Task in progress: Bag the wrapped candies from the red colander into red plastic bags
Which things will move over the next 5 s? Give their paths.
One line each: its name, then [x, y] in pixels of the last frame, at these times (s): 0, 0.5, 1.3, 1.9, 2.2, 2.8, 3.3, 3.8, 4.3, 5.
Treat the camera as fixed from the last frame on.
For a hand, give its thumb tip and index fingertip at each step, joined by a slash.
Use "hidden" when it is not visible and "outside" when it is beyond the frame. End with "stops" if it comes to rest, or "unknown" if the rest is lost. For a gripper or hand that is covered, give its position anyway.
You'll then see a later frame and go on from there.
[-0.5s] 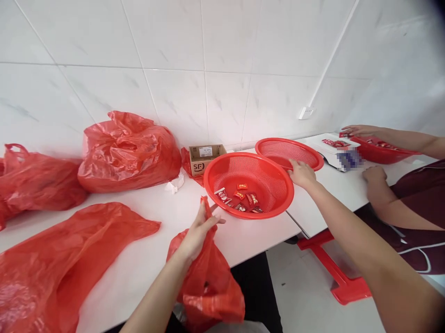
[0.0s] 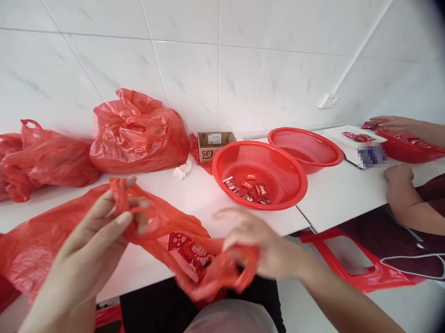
red plastic bag with candies: [188, 254] hidden [152, 263] [179, 236] [168, 239] [185, 276] [173, 259] [174, 259] [166, 268] [164, 262]
left hand: [129, 208]/[131, 191] [139, 239]/[140, 187] [179, 213]/[181, 222] [154, 249]/[164, 242] [156, 260]/[167, 248] [185, 224]/[186, 237] [175, 230]/[180, 223] [172, 235]/[173, 223] [171, 234]/[174, 221] [158, 230]/[162, 226]
right hand: [233, 258]/[227, 255] [194, 189]/[189, 173] [178, 199]/[177, 203] [207, 173]/[209, 184] [198, 176]/[201, 187] [182, 208]/[178, 199] [190, 234]/[186, 223] [188, 233]/[176, 223] [181, 231]/[175, 232] [193, 247]/[191, 248]

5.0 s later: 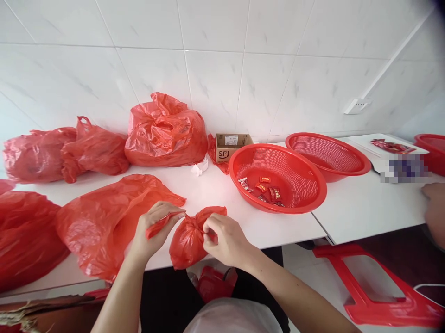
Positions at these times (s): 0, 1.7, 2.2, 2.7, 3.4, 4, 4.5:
red plastic bag: [108, 220] [108, 220] [141, 219] [189, 232] [219, 216] [182, 227] [194, 234]
right hand: [209, 235]/[208, 236] [202, 238]/[198, 240] [192, 239]/[185, 241] unknown

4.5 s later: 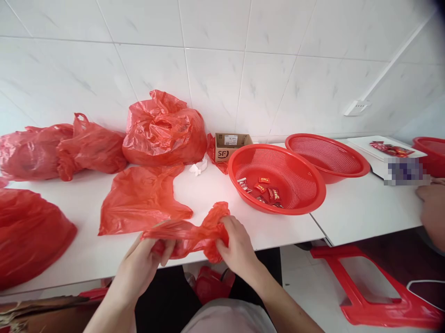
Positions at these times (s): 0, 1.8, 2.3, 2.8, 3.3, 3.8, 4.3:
red plastic bag: [191, 236] [206, 230] [200, 223] [198, 222] [199, 224] stops
red and white candy packet: [244, 185] [245, 174] [243, 166] [205, 222] stops
small dark red candy packet: hidden hidden hidden hidden [253, 189] [248, 178] [212, 238]
left hand: [168, 225]/[163, 255] [176, 227]/[158, 211] [181, 226]/[157, 208] [184, 223]/[145, 209] [185, 228]/[153, 210] [182, 228]/[150, 213] [184, 228]/[150, 212]
right hand: [219, 240]/[214, 227] [245, 182]/[238, 172] [241, 174]/[234, 169] [229, 188]/[222, 183] [254, 192]/[250, 193] [248, 179]/[249, 178] [246, 177]/[245, 167]

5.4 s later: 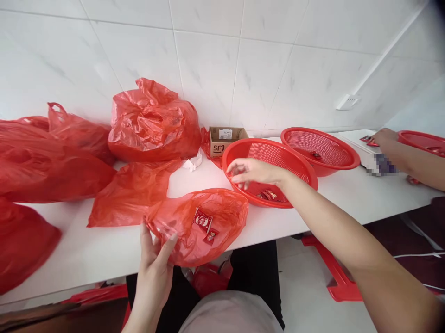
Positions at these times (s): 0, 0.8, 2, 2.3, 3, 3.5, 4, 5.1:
red plastic bag: [198, 226] [195, 229] [194, 228] [196, 227] [190, 227] [190, 227] [188, 228] [190, 239]
small orange candy: hidden [249, 171] [204, 206] [204, 206] hidden hidden hidden hidden
small orange candy: [236, 176] [215, 210] [215, 210] [215, 210] hidden hidden hidden hidden
red and gold candy packet: hidden hidden [269, 178] [233, 195] [205, 214] stops
dark brown candy packet: hidden hidden [264, 172] [227, 190] [206, 236] stops
small black and red candy: hidden [272, 198] [272, 198] [272, 198] [272, 198] [253, 177] hidden hidden
left hand: [178, 230]/[146, 214] [175, 231]/[143, 215] [174, 231]/[147, 214] [181, 226]/[147, 209] [175, 225]/[138, 208] [178, 228]/[140, 207] [176, 231]/[137, 210] [152, 253]/[147, 254]
right hand: [230, 181]/[226, 175] [247, 172]/[244, 172] [263, 181]/[261, 178] [229, 204]/[224, 199] [261, 198]/[258, 188] [250, 173]/[246, 172] [249, 192]/[251, 191] [230, 224]/[223, 221]

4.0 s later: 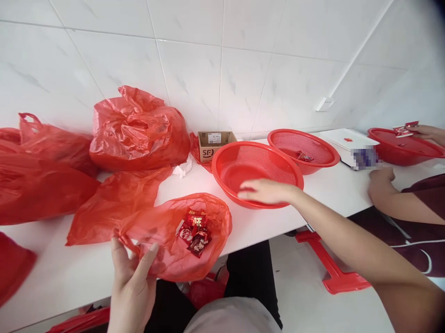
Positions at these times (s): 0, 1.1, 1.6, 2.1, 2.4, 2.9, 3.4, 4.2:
red plastic bag: [177, 236] [181, 247] [176, 228] [160, 280] [171, 279] [174, 244] [195, 235] [197, 251]
left hand: [164, 240]/[123, 222] [138, 267]/[134, 268] unknown
right hand: [238, 195]/[241, 193] [222, 228]/[216, 226] [250, 141]/[253, 137] [242, 157]/[244, 150] [152, 200]/[145, 186] [184, 203]/[186, 196] [177, 192]/[180, 202] [153, 181]/[177, 186]

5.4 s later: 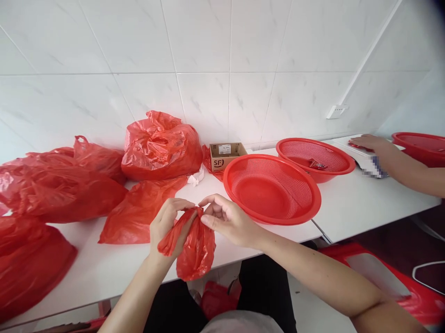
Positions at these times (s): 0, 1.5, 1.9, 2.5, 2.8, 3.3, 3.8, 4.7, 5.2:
red plastic colander: [272, 189] [272, 189] [272, 189] [272, 189] [272, 189] [285, 182] [318, 164] stops
red plastic colander with sticker: [316, 159] [316, 159] [316, 159] [316, 159] [315, 157] [348, 145] [299, 179] [269, 186] [269, 186]
red plastic bag: [138, 213] [138, 213] [138, 213] [138, 213] [138, 213] [138, 213] [138, 213] [157, 251] [192, 265]
right hand: [200, 223]/[199, 212] [212, 245]/[214, 248] [212, 246]/[214, 249] [238, 240]/[228, 235] [329, 168]/[328, 159] [349, 164]/[350, 159] [362, 209]/[350, 207] [186, 264]/[180, 269] [224, 272]/[204, 253]

